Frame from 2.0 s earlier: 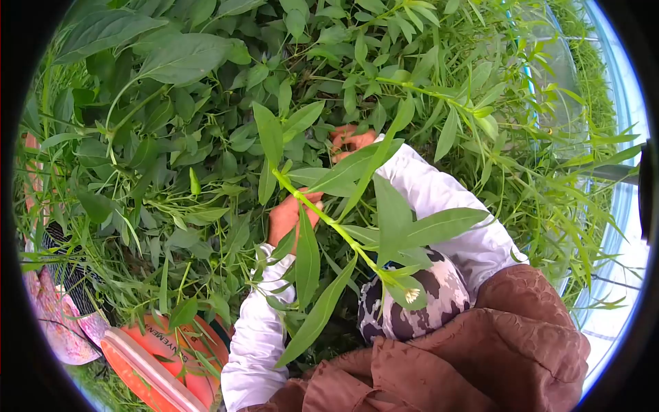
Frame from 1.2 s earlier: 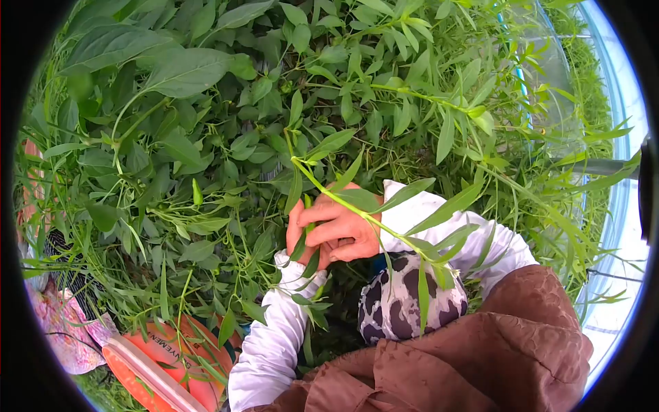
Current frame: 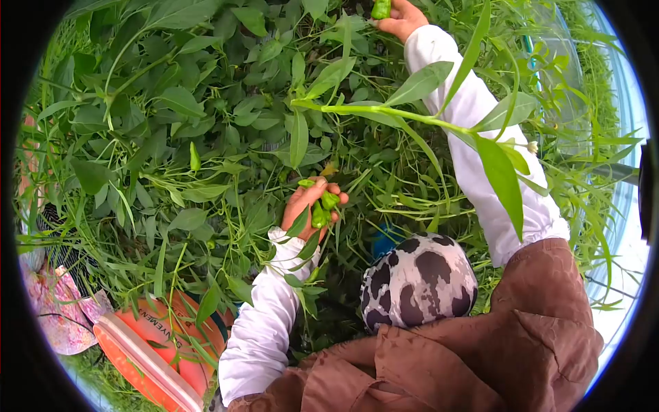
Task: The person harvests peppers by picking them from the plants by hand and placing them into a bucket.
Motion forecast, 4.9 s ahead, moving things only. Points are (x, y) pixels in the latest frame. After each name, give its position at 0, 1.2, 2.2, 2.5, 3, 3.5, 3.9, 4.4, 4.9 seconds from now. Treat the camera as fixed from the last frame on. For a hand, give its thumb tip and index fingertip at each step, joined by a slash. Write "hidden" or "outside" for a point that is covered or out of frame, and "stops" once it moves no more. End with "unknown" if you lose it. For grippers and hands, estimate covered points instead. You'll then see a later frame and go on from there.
bunch of green peppers: (322, 207) (209, 111) (205, 181) (211, 183) stops
bunch of green peppers: hidden hidden hidden hidden (299, 98) (327, 166) hidden hidden hidden
left hand: (320, 182)/(324, 183) (193, 85)/(195, 69) (187, 159)/(196, 144) (197, 163)/(207, 150) (208, 169)/(210, 160) (206, 167)/(209, 159) (203, 164)/(206, 157) (206, 165)/(209, 159) (205, 167)/(209, 162)
right hand: (372, 21)/(369, 9) (341, 109)/(337, 97) (370, 115)/(365, 97) (275, 154)/(279, 129) (270, 87)/(270, 77) (301, 154)/(288, 138) (293, 168)/(276, 141) (307, 168)/(292, 144) (323, 160)/(322, 142)

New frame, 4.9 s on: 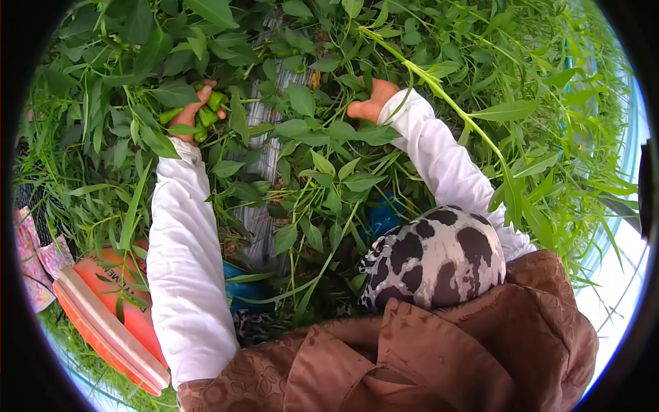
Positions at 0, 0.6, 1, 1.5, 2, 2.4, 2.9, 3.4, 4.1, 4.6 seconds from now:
bunch of green peppers: (208, 113) (278, 137) (71, 143) hidden hidden hidden hidden hidden hidden hidden
bunch of green peppers: hidden (364, 87) outside hidden hidden hidden hidden hidden hidden hidden
thin leafy stem: hidden (346, 26) hidden hidden hidden (54, 322) hidden hidden hidden hidden
left hand: (207, 88)/(213, 85) (262, 95)/(303, 64) unknown
right hand: (351, 107)/(351, 89) (372, 49)/(322, 41) unknown

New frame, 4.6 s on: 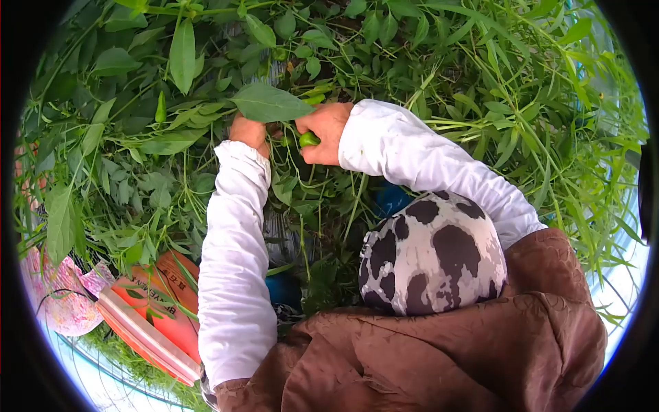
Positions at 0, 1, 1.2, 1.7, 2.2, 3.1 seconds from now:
small bunch of light green peppers: (308, 139) (298, 110) (299, 119) (343, 145) (301, 51) (310, 73)
left hand: (272, 98)/(276, 96) (270, 104)/(272, 97) (273, 105)/(277, 100) (264, 109)/(267, 98) (290, 96)/(289, 87) (242, 103)/(255, 101)
right hand: (306, 154)/(311, 133) (298, 121)/(293, 98) (297, 132)/(299, 111) (326, 115)/(313, 134) (287, 63)/(293, 44) (292, 54)/(287, 57)

